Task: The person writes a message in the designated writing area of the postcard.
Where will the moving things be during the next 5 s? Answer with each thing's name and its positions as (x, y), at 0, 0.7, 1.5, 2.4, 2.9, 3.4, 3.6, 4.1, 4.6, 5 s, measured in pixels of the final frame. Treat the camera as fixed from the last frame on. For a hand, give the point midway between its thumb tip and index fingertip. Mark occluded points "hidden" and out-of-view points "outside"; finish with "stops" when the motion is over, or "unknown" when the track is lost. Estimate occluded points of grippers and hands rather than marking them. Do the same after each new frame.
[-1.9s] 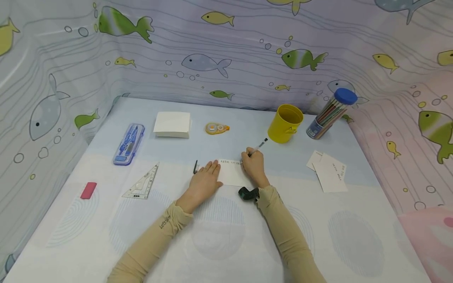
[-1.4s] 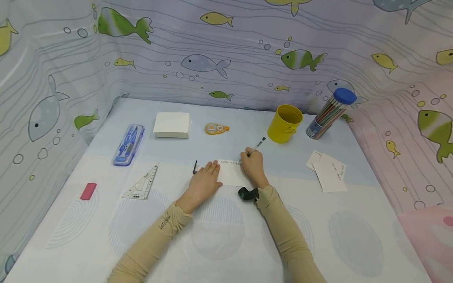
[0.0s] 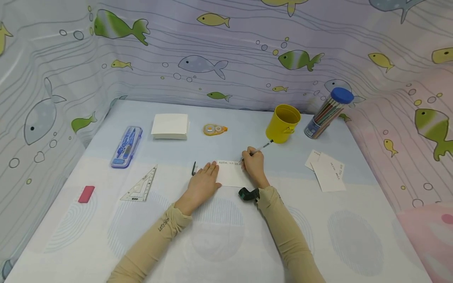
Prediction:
clear pen with black grip: (258, 150) (260, 151) (263, 151) (265, 152) (267, 152) (269, 153) (270, 153) (268, 153) (260, 153) (252, 155)
black pen cap: (193, 168) (193, 168) (193, 168) (194, 167) (194, 166) (195, 166) (197, 167) (202, 162) (206, 159) (210, 158)
right hand: (244, 157) (244, 153) (246, 151) (248, 149) (249, 148) (252, 149) (253, 149) (251, 150) (242, 151) (235, 153)

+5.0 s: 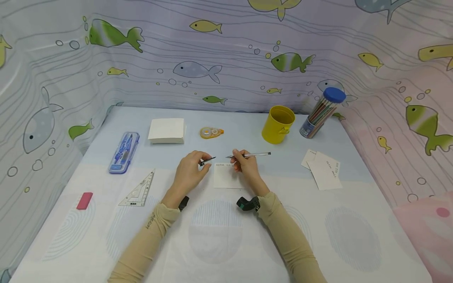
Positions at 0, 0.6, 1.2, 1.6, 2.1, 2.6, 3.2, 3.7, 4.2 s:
clear pen with black grip: (248, 156) (241, 159) (237, 161) (236, 162) (235, 164) (236, 163) (237, 164) (238, 163) (233, 156)
black pen cap: (207, 160) (212, 163) (215, 165) (213, 165) (214, 165) (214, 164) (216, 166) (217, 163) (209, 159)
left hand: (206, 162) (210, 165) (213, 166) (212, 165) (213, 166) (213, 164) (216, 167) (216, 166) (211, 160)
right hand: (231, 154) (223, 159) (219, 162) (219, 161) (225, 159) (226, 161) (225, 163) (225, 163) (218, 162)

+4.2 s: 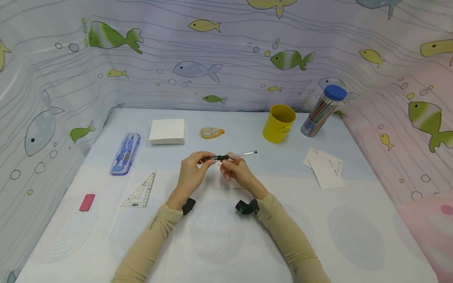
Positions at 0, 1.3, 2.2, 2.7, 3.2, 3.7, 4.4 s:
clear pen with black grip: (234, 156) (239, 167) (249, 161) (261, 160) (268, 161) (267, 163) (264, 169)
black pen cap: (209, 159) (216, 165) (230, 155) (244, 148) (257, 146) (265, 148) (262, 154)
right hand: (219, 162) (224, 164) (236, 154) (249, 149) (259, 149) (261, 152) (258, 159)

